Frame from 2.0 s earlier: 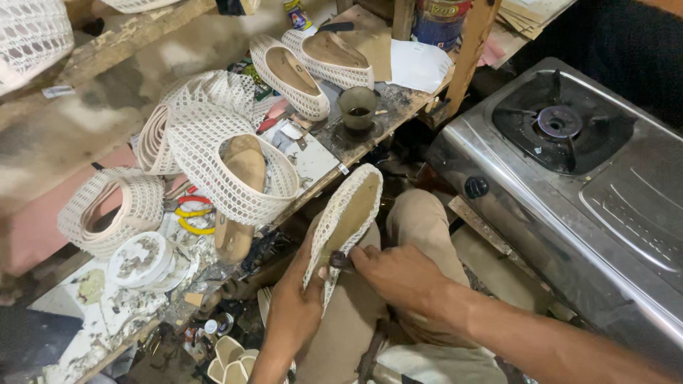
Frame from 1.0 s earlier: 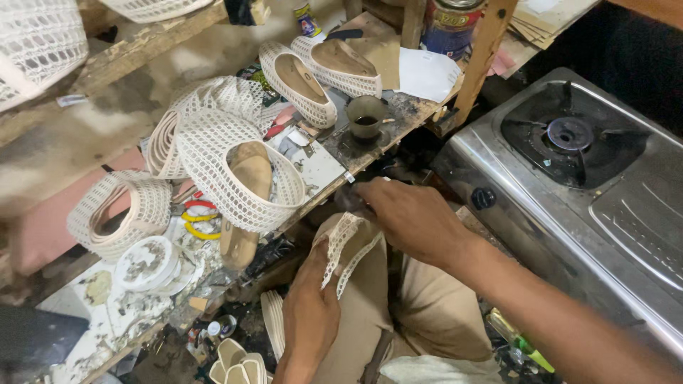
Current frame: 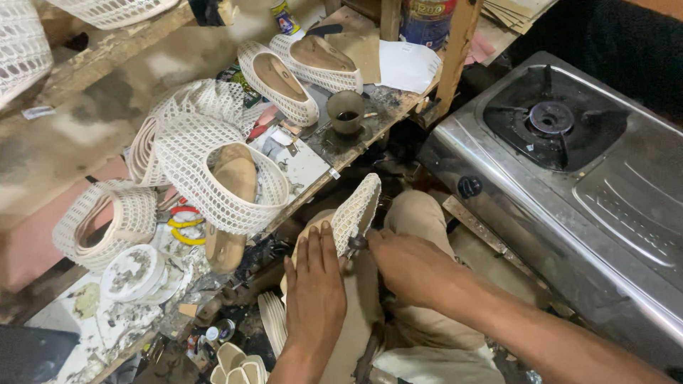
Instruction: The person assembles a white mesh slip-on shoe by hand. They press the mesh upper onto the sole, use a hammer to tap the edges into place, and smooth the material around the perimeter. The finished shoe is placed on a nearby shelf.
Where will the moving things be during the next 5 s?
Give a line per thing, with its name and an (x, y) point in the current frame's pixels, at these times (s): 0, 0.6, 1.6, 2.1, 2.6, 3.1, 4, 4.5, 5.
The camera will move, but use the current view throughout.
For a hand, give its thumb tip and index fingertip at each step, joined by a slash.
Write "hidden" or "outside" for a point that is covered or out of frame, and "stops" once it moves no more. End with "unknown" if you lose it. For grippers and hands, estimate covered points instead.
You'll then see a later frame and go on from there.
white mesh slip-on shoe on a last: (348, 222) (351, 214) (345, 223) (329, 247) (323, 278) (383, 261) (387, 244) (369, 229) (397, 255)
black metal pincers: (359, 243) (355, 234) (370, 205) (286, 161) stops
left hand: (343, 264)/(325, 226) (339, 243)/(324, 208) (335, 228)/(322, 208) (325, 274)/(303, 232) (275, 233)/(314, 234) (286, 230)/(339, 226) (336, 192)/(390, 190) (317, 209)/(355, 194) (372, 235)/(339, 212)
right hand: (391, 266)/(377, 247) (383, 254)/(377, 240) (372, 218)/(379, 210) (298, 170)/(287, 154) (357, 238)/(349, 216) (424, 302)/(426, 259) (455, 262)/(407, 266) (377, 308)/(416, 234) (419, 250)/(418, 230)

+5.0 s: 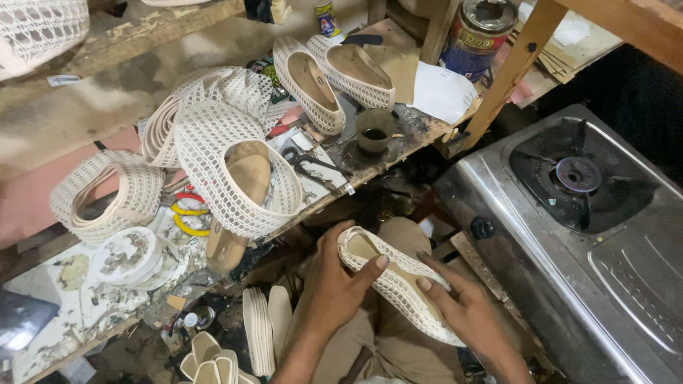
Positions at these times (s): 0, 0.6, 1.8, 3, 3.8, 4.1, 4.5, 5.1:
white mesh slip-on shoe on a last: (399, 284) (398, 276) (391, 276) (391, 280) (393, 276) (390, 276) (364, 273) (395, 313)
left hand: (380, 261)/(349, 228) (320, 252)/(335, 242) (330, 262)/(331, 243) (333, 270)/(329, 246) (341, 263)/(328, 240) (347, 268)/(332, 238) (325, 247)/(339, 236) (379, 214)/(398, 244)
right hand: (423, 283)/(423, 261) (342, 292)/(337, 258) (341, 286)/(352, 231) (347, 289)/(355, 238) (347, 281)/(354, 236) (348, 281)/(354, 234) (361, 306)/(379, 250) (406, 261)/(403, 242)

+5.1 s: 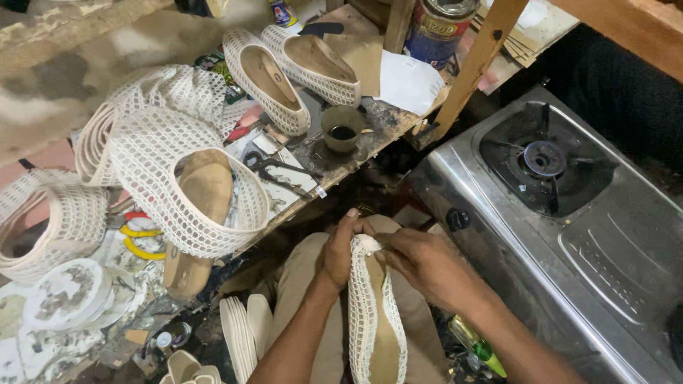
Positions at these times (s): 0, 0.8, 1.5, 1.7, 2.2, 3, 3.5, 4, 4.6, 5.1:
white mesh slip-on shoe on a last: (375, 315) (374, 314) (373, 318) (375, 318) (374, 321) (372, 329) (368, 327) (360, 260) (377, 267) (382, 265)
dark cobbler's hammer: (340, 368) (340, 368) (340, 368) (340, 368) (340, 368) (340, 368) (340, 368) (340, 368) (344, 368) (335, 275)
left hand: (351, 213)/(372, 242) (362, 250)/(361, 244) (367, 268)/(355, 248) (360, 260)/(356, 247) (362, 259)/(359, 246) (364, 265)/(360, 247) (369, 264)/(362, 244) (305, 255)/(302, 238) (347, 296)/(326, 252) (341, 296)/(325, 258)
right hand: (381, 262)/(377, 241) (383, 247)/(376, 245) (368, 258)/(370, 248) (374, 257)/(369, 249) (370, 263)/(373, 258) (379, 272)/(370, 257) (379, 284)/(374, 256) (355, 298)/(363, 259) (360, 379)/(355, 360) (351, 291)/(322, 257)

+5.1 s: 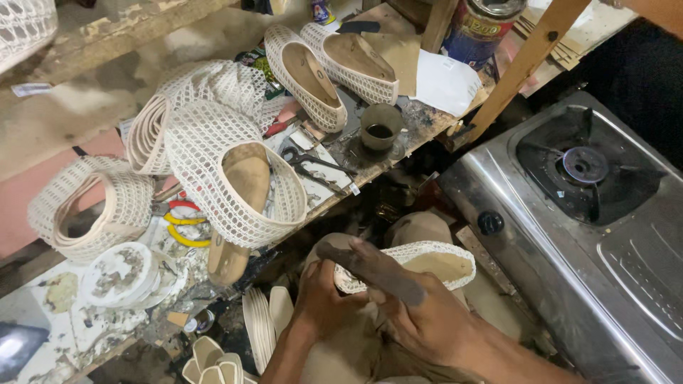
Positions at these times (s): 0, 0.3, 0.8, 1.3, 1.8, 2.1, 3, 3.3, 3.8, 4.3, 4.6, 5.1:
white mesh slip-on shoe on a last: (411, 266) (409, 267) (401, 266) (399, 268) (385, 269) (394, 265) (403, 265) (396, 267) (391, 267) stops
dark cobbler's hammer: (374, 272) (389, 276) (381, 261) (412, 273) (431, 246) (397, 275) (431, 291) (576, 274) (451, 264) (484, 283) (488, 303) (449, 318)
left hand: (368, 294)/(354, 255) (370, 297)/(350, 254) (369, 298)/(347, 256) (368, 298)/(350, 254) (365, 297)/(345, 253) (363, 295)/(341, 253) (382, 290)/(370, 243) (393, 293)/(388, 241) (392, 297)/(388, 244) (389, 294)/(384, 242) stops
right hand: (384, 289)/(357, 254) (392, 294)/(368, 256) (383, 283)/(389, 290) (422, 294)/(414, 281) (424, 271)/(416, 290) (400, 296)/(397, 297) (432, 290)/(420, 287) (547, 297)/(497, 288) (463, 280)/(444, 304) (499, 290)/(466, 313) (491, 313)/(455, 331) (471, 321)/(435, 336)

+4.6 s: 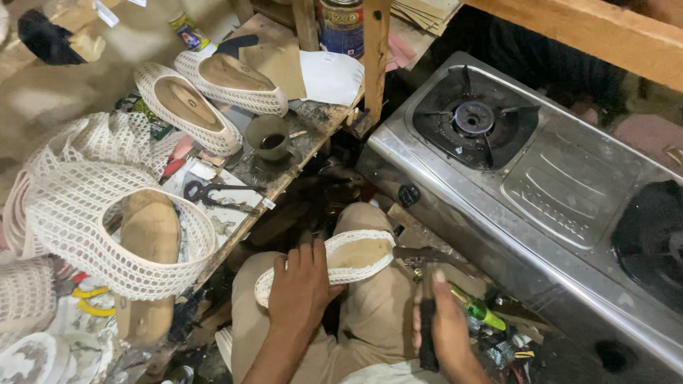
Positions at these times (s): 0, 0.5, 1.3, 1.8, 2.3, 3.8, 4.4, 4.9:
white mesh slip-on shoe on a last: (333, 263) (331, 262) (282, 248) (327, 290) (330, 274) (323, 293) (247, 316) (238, 295)
black metal pincers: (217, 194) (217, 194) (217, 194) (217, 194) (217, 194) (217, 194) (208, 184) (277, 201)
dark cobbler's hammer: (429, 269) (401, 293) (328, 363) hidden hidden (308, 366) stops
left hand: (340, 286)/(316, 240) (338, 287)/(317, 241) (246, 242)/(302, 229) (294, 259)/(333, 246) (286, 260)/(324, 238) (219, 232)/(280, 215) (210, 273)/(243, 273) (203, 258)/(237, 233)
right hand: (433, 277)/(409, 304) (419, 290)/(393, 315) (351, 358)/(347, 342) (326, 377)/(321, 270) (345, 358)/(364, 246) (373, 295)/(353, 291) (231, 200)/(225, 180) (290, 218)/(281, 191)

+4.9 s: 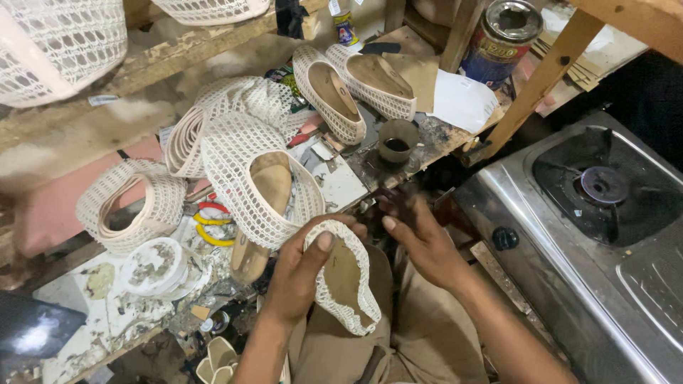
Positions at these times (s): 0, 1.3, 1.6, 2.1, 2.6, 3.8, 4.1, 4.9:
white mesh slip-on shoe on a last: (341, 275) (334, 260) (322, 269) (355, 257) (343, 253) (416, 57) (412, 68) (412, 68)
black metal pincers: (391, 203) (382, 220) (354, 187) (336, 166) (324, 167) stops
left hand: (329, 232)/(351, 219) (324, 219)/(330, 213) (301, 234)/(311, 217) (370, 272)/(345, 233) (321, 238)/(318, 215) (381, 284)/(387, 275) (382, 287)/(386, 275) (378, 287)/(373, 268)
right hand: (392, 222)/(389, 194) (378, 241)/(381, 223) (368, 217)/(372, 191) (348, 191)/(340, 163) (383, 278)/(371, 251) (431, 64)/(440, 49) (469, 63)/(463, 59) (413, 271)/(411, 261)

